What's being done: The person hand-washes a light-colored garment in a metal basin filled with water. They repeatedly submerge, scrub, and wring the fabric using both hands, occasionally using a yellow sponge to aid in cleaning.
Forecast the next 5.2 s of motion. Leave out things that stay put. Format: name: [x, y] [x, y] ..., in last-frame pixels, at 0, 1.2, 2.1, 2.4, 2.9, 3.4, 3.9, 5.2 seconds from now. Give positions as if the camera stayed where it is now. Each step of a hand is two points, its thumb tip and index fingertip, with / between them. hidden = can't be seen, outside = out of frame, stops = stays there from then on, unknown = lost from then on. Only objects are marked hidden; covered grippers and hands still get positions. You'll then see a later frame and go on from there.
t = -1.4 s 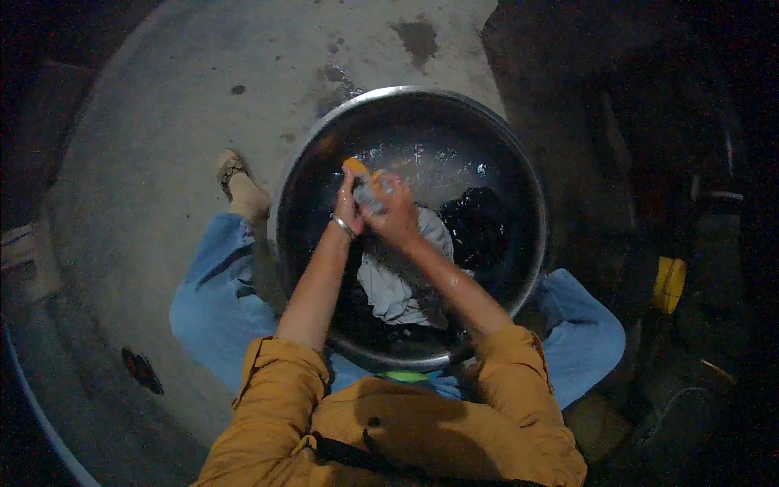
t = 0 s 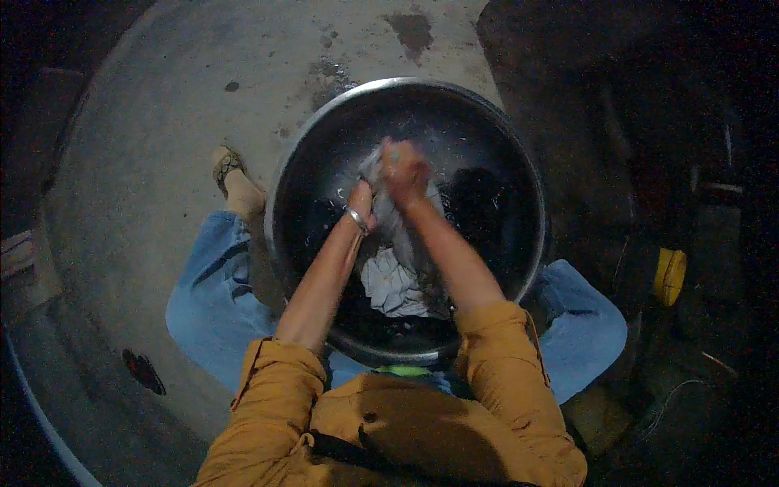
gray shirt with yellow trim: [402, 250] [420, 218] [394, 225] [404, 243] [417, 235] [411, 238] [407, 222] [418, 231]
left hand: [374, 164]/[388, 166] [381, 292]/[390, 271] [352, 178]/[333, 174] [350, 167]/[384, 166] [384, 179]/[397, 178] [357, 177]/[389, 181] [349, 172]/[372, 172] [358, 168]/[396, 179]
right hand: [386, 150]/[391, 155] [448, 287]/[446, 279] [430, 168]/[439, 155] [371, 228]/[378, 214] [449, 157]/[466, 150] [348, 254]/[356, 243] [433, 150]/[455, 136] [352, 243]/[358, 231]

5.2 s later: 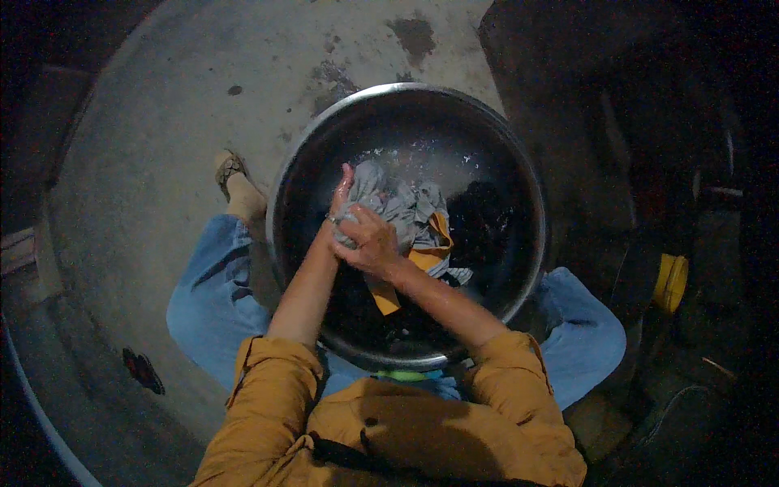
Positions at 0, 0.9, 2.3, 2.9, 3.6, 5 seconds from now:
gray shirt with yellow trim: [402, 219] [402, 217] [416, 196] [425, 184] [452, 179] [421, 308]
left hand: [345, 164]/[381, 173] [344, 167]/[371, 172] [403, 173]/[379, 162] [392, 179]/[389, 174] [447, 265]/[455, 244] [360, 156]/[357, 149]
right hand: [340, 231]/[345, 220] [336, 222]/[344, 210] [441, 138]/[458, 119] [410, 224]/[404, 181] [479, 147]/[464, 136] [426, 253]/[425, 238]

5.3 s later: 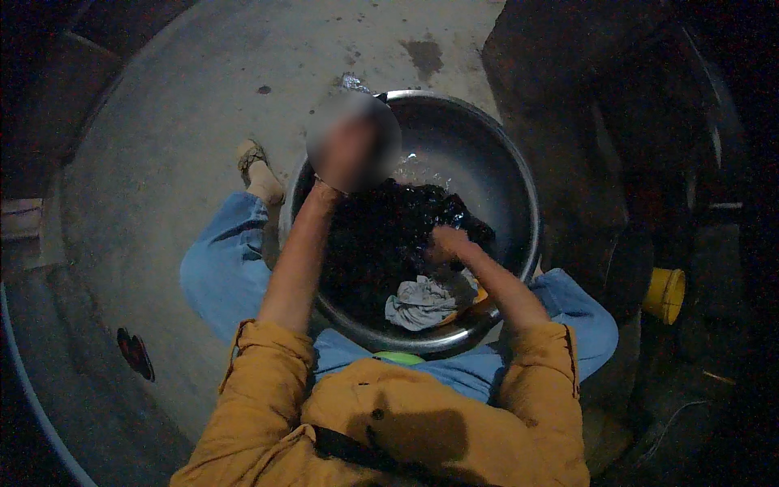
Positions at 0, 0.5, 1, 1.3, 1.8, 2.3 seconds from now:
striped gray underwear with dark waistband: [383, 164] [429, 163] [432, 174] [434, 163] [414, 157] [421, 132]
left hand: [369, 140]/[370, 124] [391, 165]/[383, 157] [389, 212]/[380, 203] [393, 179]/[390, 177] [354, 164]/[350, 152] [346, 119]/[353, 103]
right hand: [433, 251]/[436, 236] [449, 177]/[461, 164] [421, 197]/[432, 190] [418, 167]/[422, 164] [475, 157]/[479, 150] [504, 131]/[504, 119]

